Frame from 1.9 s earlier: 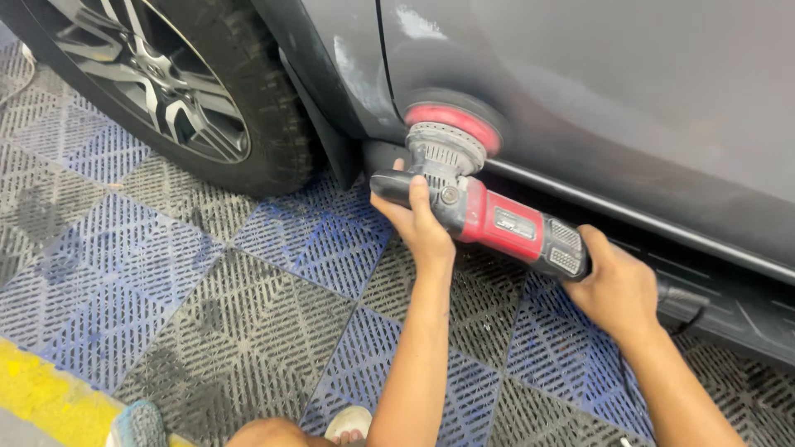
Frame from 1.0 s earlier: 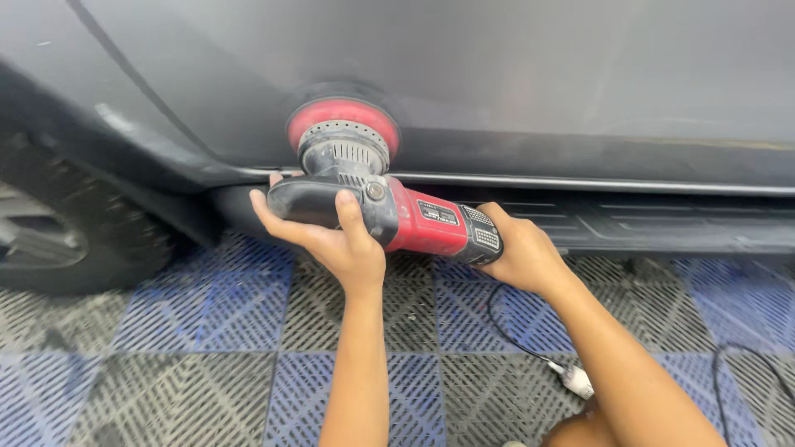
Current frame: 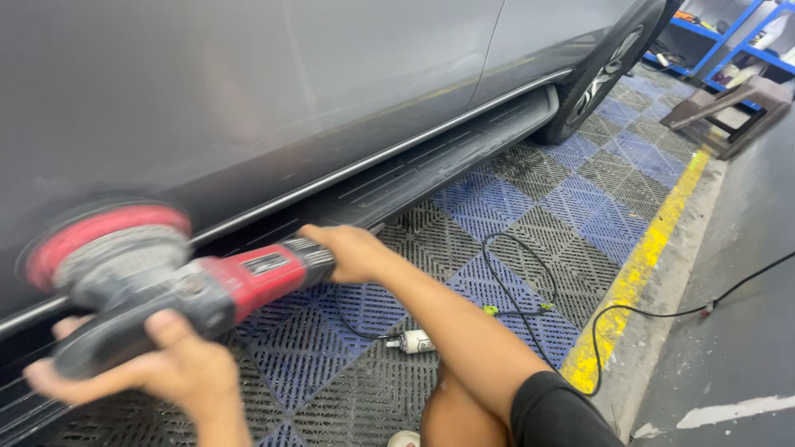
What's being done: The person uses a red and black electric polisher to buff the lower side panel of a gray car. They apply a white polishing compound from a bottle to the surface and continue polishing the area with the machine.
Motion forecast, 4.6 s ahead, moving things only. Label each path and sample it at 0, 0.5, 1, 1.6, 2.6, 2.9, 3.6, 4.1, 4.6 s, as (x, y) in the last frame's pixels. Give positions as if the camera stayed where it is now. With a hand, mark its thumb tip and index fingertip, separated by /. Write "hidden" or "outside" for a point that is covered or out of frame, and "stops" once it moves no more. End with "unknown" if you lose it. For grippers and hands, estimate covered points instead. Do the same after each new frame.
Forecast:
red and black electric polisher: (211, 288) (141, 324) (272, 264) (57, 394) (142, 341) (108, 355) (287, 252) (192, 324) (305, 263)
left hand: (169, 318)/(55, 382) (57, 368)/outside (249, 291)/(141, 316) outside (13, 387)/outside outside (254, 279)/(167, 291) (76, 381)/(81, 378) (240, 297)/(231, 299)
right hand: (312, 273)/(292, 235) (286, 288)/(247, 252) (341, 261)/(328, 223) (219, 345)/(188, 299) (281, 308)/(250, 266) (266, 320)/(234, 273) (354, 255)/(344, 221) (307, 276)/(277, 252) (382, 241)/(360, 217)

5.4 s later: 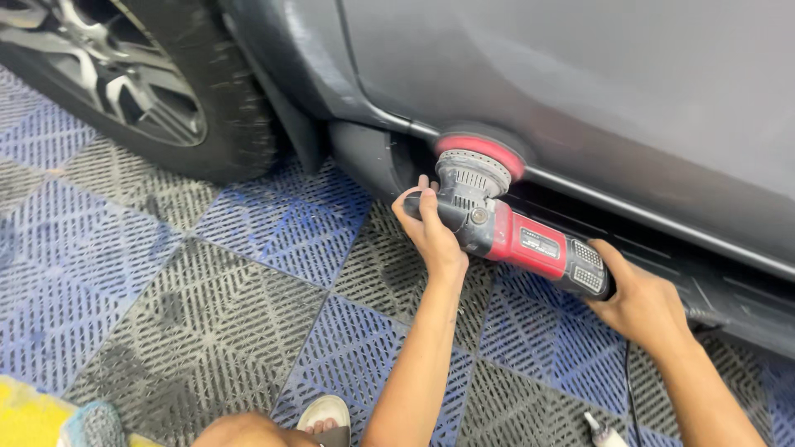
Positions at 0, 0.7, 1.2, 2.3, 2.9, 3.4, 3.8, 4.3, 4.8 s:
red and black electric polisher: (503, 230) (383, 192) (366, 166) (399, 200) (448, 210) (410, 195) (426, 200) (424, 197) (479, 215)
left hand: (427, 193)/(419, 187) (300, 155)/(307, 150) (265, 114)/(263, 102) (327, 165)/(329, 158) (372, 168)/(365, 160) (326, 155)/(330, 145) (343, 160)/(344, 149) (344, 153)/(340, 143) (396, 180)/(385, 164)
right hand: (584, 295)/(595, 240) (455, 271)/(454, 214) (445, 260)/(449, 188) (474, 283)/(466, 222) (528, 301)/(527, 239) (487, 282)/(479, 228) (510, 290)/(508, 234) (504, 290)/(502, 234) (561, 299)/(563, 242)

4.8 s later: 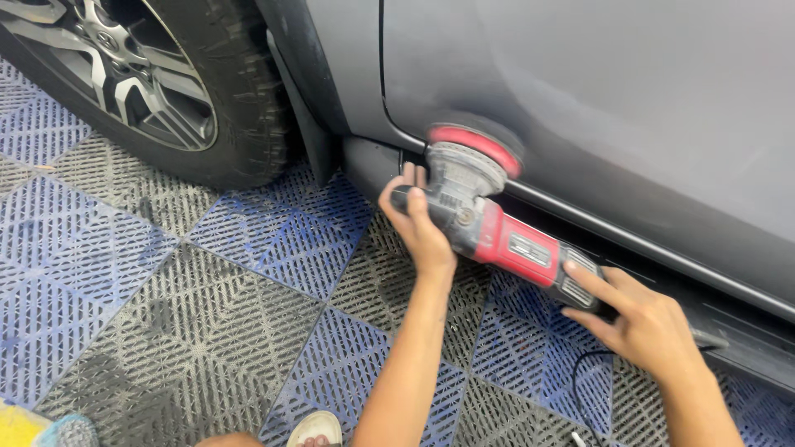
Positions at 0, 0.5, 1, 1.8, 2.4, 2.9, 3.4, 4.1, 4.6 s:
red and black electric polisher: (493, 231) (494, 230) (528, 245) (747, 356) (664, 315) (740, 353) (639, 301) (671, 316) (526, 249)
left hand: (413, 193)/(401, 177) (416, 191)/(408, 180) (449, 207)/(447, 193) (702, 340)/(664, 303) (614, 299)/(589, 275) (699, 342)/(664, 305) (587, 285)/(562, 263) (619, 296)/(592, 274) (444, 213)/(440, 203)
right hand: (568, 315)/(573, 260) (572, 316)/(576, 263) (606, 327)/(616, 267) outside (751, 374)/(767, 339) (794, 401)/outside (716, 358)/(732, 320) (738, 368)/(753, 329) (611, 308)/(621, 266)

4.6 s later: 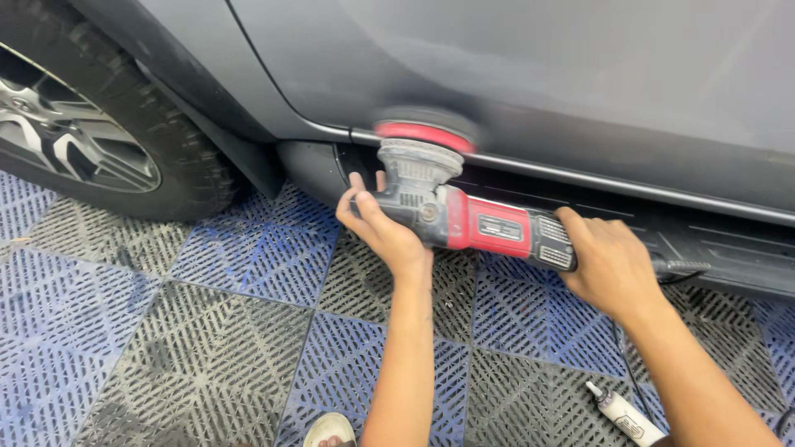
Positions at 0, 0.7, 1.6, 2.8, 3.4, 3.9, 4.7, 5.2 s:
red and black electric polisher: (457, 216) (537, 231) (374, 197) (655, 247) (550, 226) (579, 234) (645, 239) (550, 227)
left hand: (360, 199)/(359, 188) (441, 205)/(432, 196) (273, 175)/(280, 166) (630, 240)/(565, 196) (485, 200)/(436, 171) (521, 212)/(465, 181) (642, 236)/(569, 186) (483, 198)/(439, 165)
right hand: (562, 257)/(560, 211) (635, 282)/(638, 227) (492, 246)/(478, 189) (723, 314)/(734, 250) (644, 300)/(651, 232) (663, 305)/(669, 239) (675, 303)/(702, 247) (620, 296)/(642, 240)

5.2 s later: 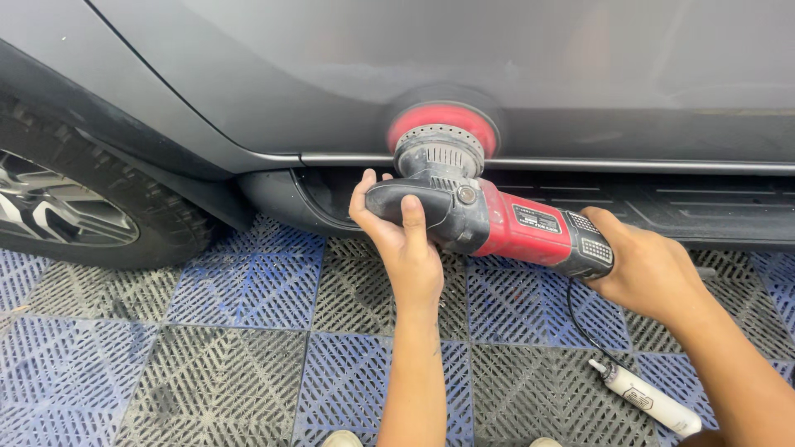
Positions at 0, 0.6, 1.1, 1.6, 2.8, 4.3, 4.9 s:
red and black electric polisher: (488, 215) (516, 222) (540, 214) (647, 219) (649, 227) (583, 226) (709, 233)
left hand: (408, 200)/(368, 174) (441, 204)/(398, 180) (487, 207)/(426, 180) (631, 218)/(553, 180) (601, 238)/(541, 210) (525, 229)/(485, 218) (658, 256)/(608, 223)
right hand: (574, 270)/(585, 212) (596, 279)/(606, 218) (625, 263)/(632, 206) (684, 268)/(706, 213) (740, 253)/(746, 210) (693, 242)/(696, 208) outside

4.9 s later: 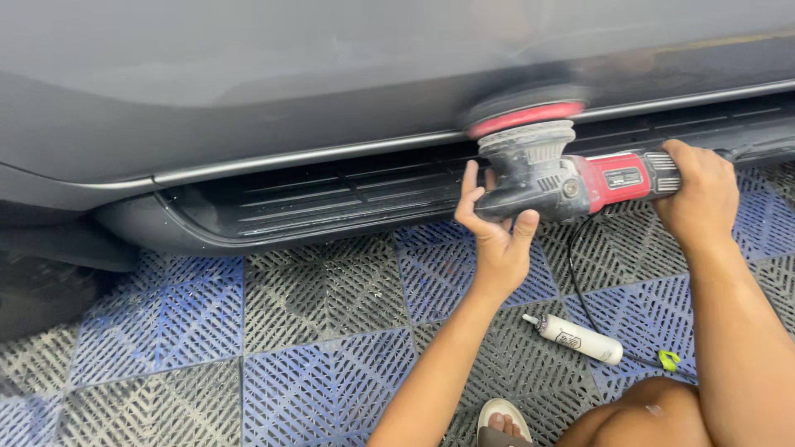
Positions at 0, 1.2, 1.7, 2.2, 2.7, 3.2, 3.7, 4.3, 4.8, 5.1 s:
red and black electric polisher: (579, 181) (459, 198) (526, 189) (403, 206) (403, 204) (340, 210) (279, 222) (391, 208) (273, 228) (346, 214)
left hand: (530, 216)/(484, 190) (383, 217)/(355, 206) (460, 210)/(422, 191) (302, 219)/(278, 208) (299, 213)/(276, 204) (233, 221)/(210, 215) (167, 234)/(159, 226) (290, 212)/(268, 205) (167, 240)/(161, 232) (243, 223)/(231, 215)
right hand: (660, 176)/(664, 155) (566, 198)/(556, 160) (613, 201)/(609, 155) (514, 203)/(504, 167) (510, 210)/(500, 163) (457, 217)/(425, 166) (408, 226)/(364, 177) (500, 222)/(470, 169) (418, 225)/(366, 184) (472, 220)/(434, 173)

